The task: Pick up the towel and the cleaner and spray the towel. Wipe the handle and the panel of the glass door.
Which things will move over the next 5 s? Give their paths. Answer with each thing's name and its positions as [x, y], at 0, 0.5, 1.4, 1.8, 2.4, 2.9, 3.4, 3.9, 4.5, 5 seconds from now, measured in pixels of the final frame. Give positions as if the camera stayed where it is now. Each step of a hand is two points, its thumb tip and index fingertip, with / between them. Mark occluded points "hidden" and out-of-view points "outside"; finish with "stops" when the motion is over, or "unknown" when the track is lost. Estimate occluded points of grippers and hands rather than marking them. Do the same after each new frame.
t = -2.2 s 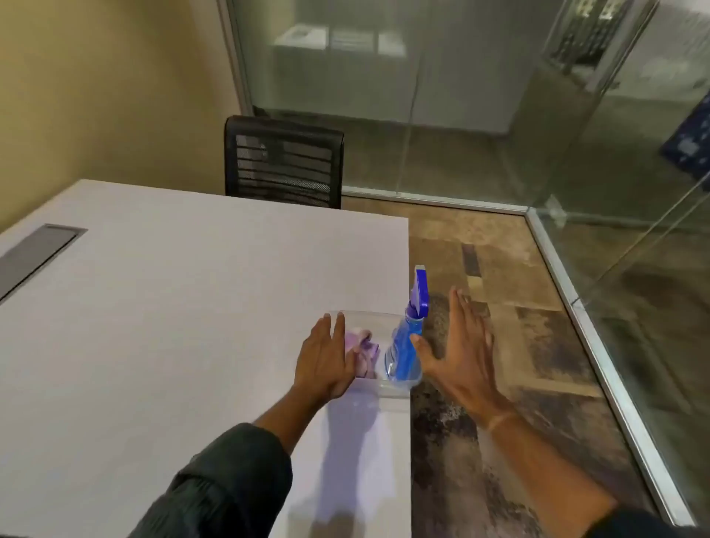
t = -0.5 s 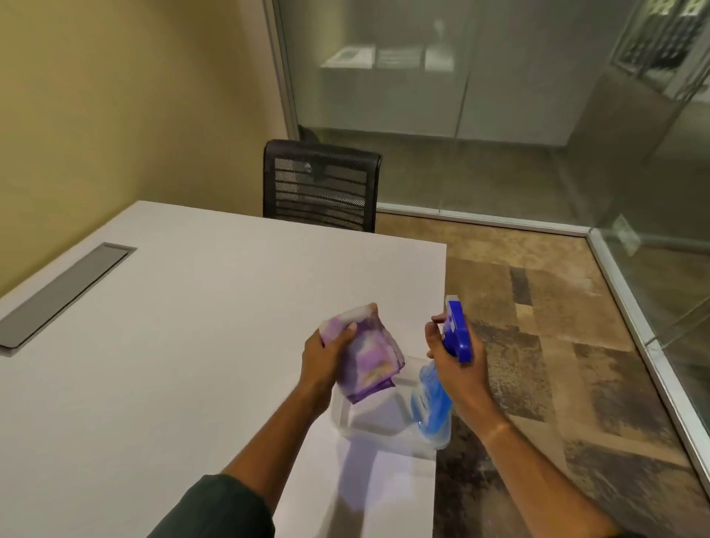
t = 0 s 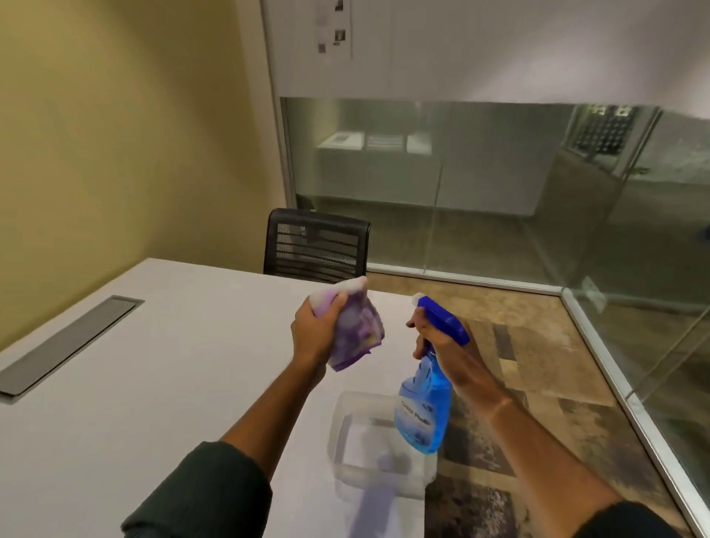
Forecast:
purple and white towel: [354, 324] [365, 295] [357, 297] [354, 297] [349, 348] [352, 366] [353, 366] [362, 352] [455, 376] [607, 461]
blue spray cleaner bottle: [426, 388] [438, 405] [437, 399] [434, 400] [415, 405] [413, 427] [414, 424] [423, 421] stops
left hand: [343, 290]/[339, 291] [346, 252]/[339, 260] [337, 252]/[329, 258] [336, 254]/[326, 258] [334, 308]/[333, 315] [341, 325]/[349, 336] [339, 324]/[349, 332] [351, 308]/[356, 312] [458, 319]/[462, 324] [624, 378]/[619, 374]
right hand: [418, 313]/[412, 327] [404, 323]/[401, 321] [408, 329]/[401, 321] [399, 336]/[394, 320] [406, 351]/[405, 337] [410, 379]/[414, 371] [408, 371]/[414, 370] [449, 406]/[491, 373] [493, 318]/[449, 323] [632, 412]/[586, 396]

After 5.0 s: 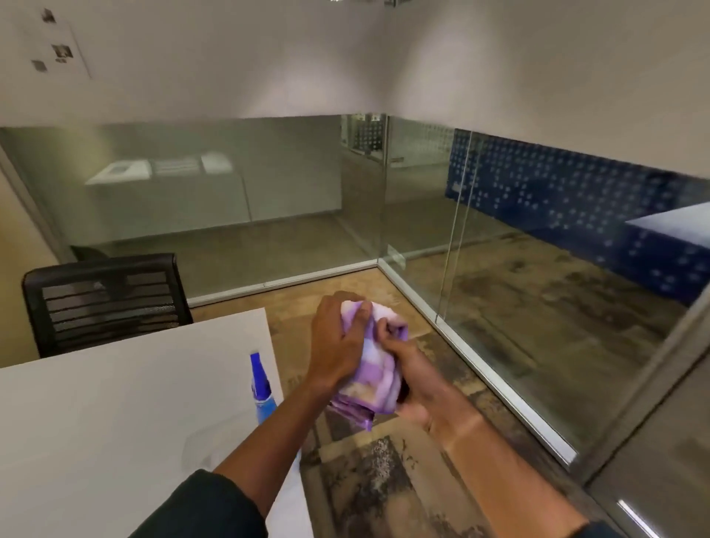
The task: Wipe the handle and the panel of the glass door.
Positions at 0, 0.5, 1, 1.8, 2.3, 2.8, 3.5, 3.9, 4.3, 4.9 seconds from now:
purple and white towel: [373, 364] [622, 297] outside outside outside outside outside outside outside outside
left hand: [364, 304]/[365, 303] [591, 288]/[559, 236] outside outside outside outside stops
right hand: [373, 323]/[353, 327] [626, 294]/[625, 285] outside outside outside outside outside outside outside outside

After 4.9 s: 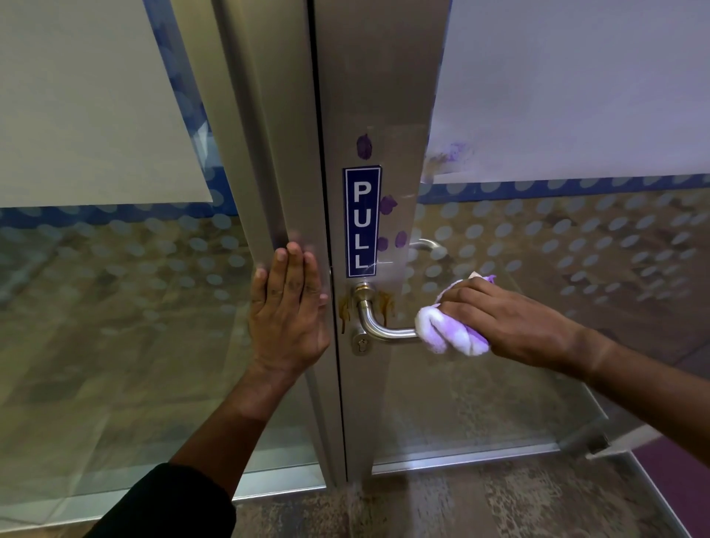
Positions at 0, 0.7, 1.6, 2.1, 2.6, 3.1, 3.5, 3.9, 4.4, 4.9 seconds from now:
purple and white towel: [450, 326] [472, 305] [382, 297] [367, 299] [368, 296] [494, 372] [402, 320] [392, 316] stops
right hand: [457, 322]/[437, 309] [487, 316]/[460, 311] [405, 319]/[387, 273] [386, 330]/[374, 295] [376, 311]/[371, 303] [498, 388]/[514, 375] [400, 350]/[406, 321] [386, 342]/[389, 308] [383, 328]/[397, 290] [388, 345]/[388, 299]

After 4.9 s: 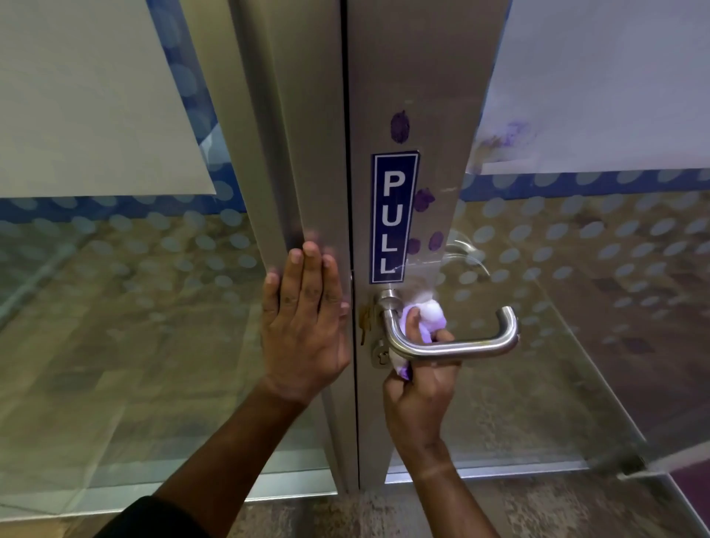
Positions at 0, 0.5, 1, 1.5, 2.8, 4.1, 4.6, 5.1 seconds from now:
purple and white towel: [422, 325] [396, 449] [407, 414] [363, 367] [358, 344] [358, 322] [396, 397] [429, 389]
left hand: [340, 296]/[322, 253] [338, 297]/[321, 254] [340, 299]/[320, 255] [336, 292]/[315, 253] [349, 307]/[324, 256] [354, 305]/[321, 254] [326, 297]/[325, 253] [325, 297]/[325, 252]
right hand: [413, 360]/[413, 309] [440, 411]/[397, 406] [438, 418]/[434, 373] [364, 389]/[351, 369] [356, 351]/[359, 333] [356, 349]/[355, 310] [394, 408]/[392, 381] [443, 403]/[450, 358]

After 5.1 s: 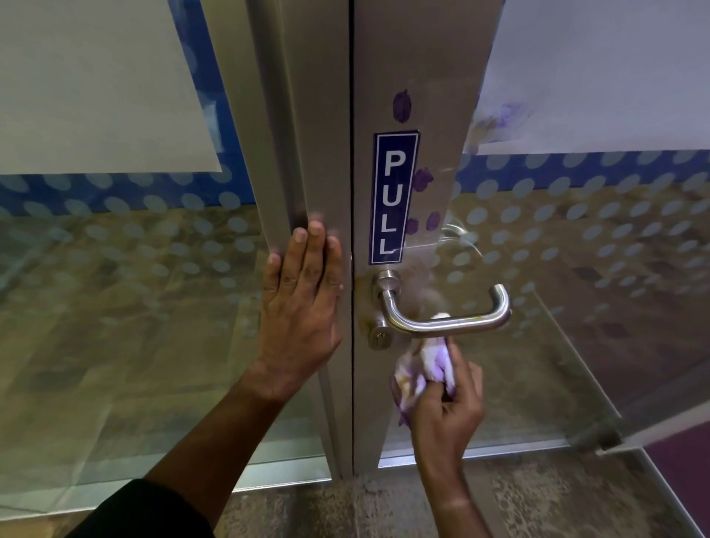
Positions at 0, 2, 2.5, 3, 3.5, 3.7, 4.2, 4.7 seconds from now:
purple and white towel: [426, 366] [429, 268] [413, 282] [412, 286] [413, 285] [405, 280] [407, 285] [495, 325]
left hand: [325, 278]/[329, 230] [325, 279]/[326, 229] [342, 281]/[327, 231] [353, 283]/[328, 230] [349, 282]/[328, 230] [348, 286]/[328, 230] [337, 283]/[328, 232] [329, 284]/[330, 232]
right hand: [439, 378]/[446, 335] [432, 279]/[439, 248] [390, 326]/[385, 277] [384, 334]/[373, 303] [386, 329]/[373, 299] [384, 316]/[373, 250] [375, 300]/[371, 269] [491, 363]/[482, 316]

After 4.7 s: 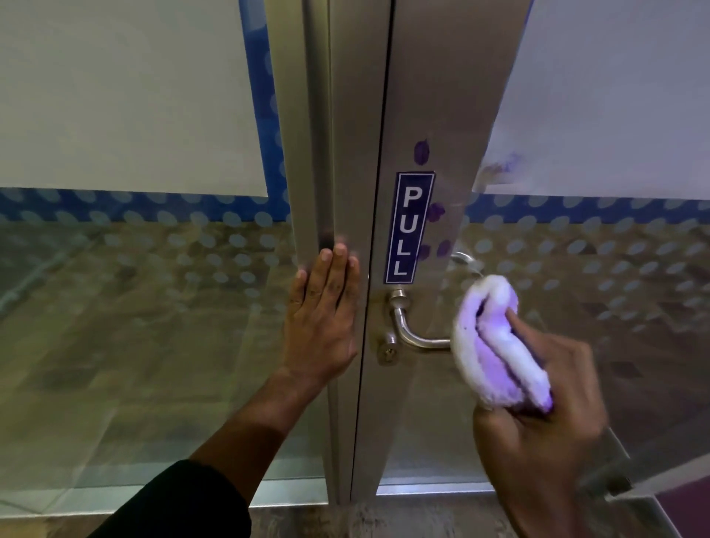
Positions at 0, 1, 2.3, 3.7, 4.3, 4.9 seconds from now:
purple and white towel: [495, 344] [428, 411] [423, 354] [397, 342] [368, 356] [360, 310]
left hand: [345, 300]/[352, 253] [351, 296]/[348, 255] [362, 318]/[349, 288] [357, 324]/[350, 285] [356, 321]/[346, 284] [359, 335]/[338, 291]
right hand: [490, 377]/[483, 335] [429, 436]/[420, 394] [411, 365]/[415, 349] [380, 367]/[381, 330] [363, 368]/[381, 342] [365, 331]/[371, 313]

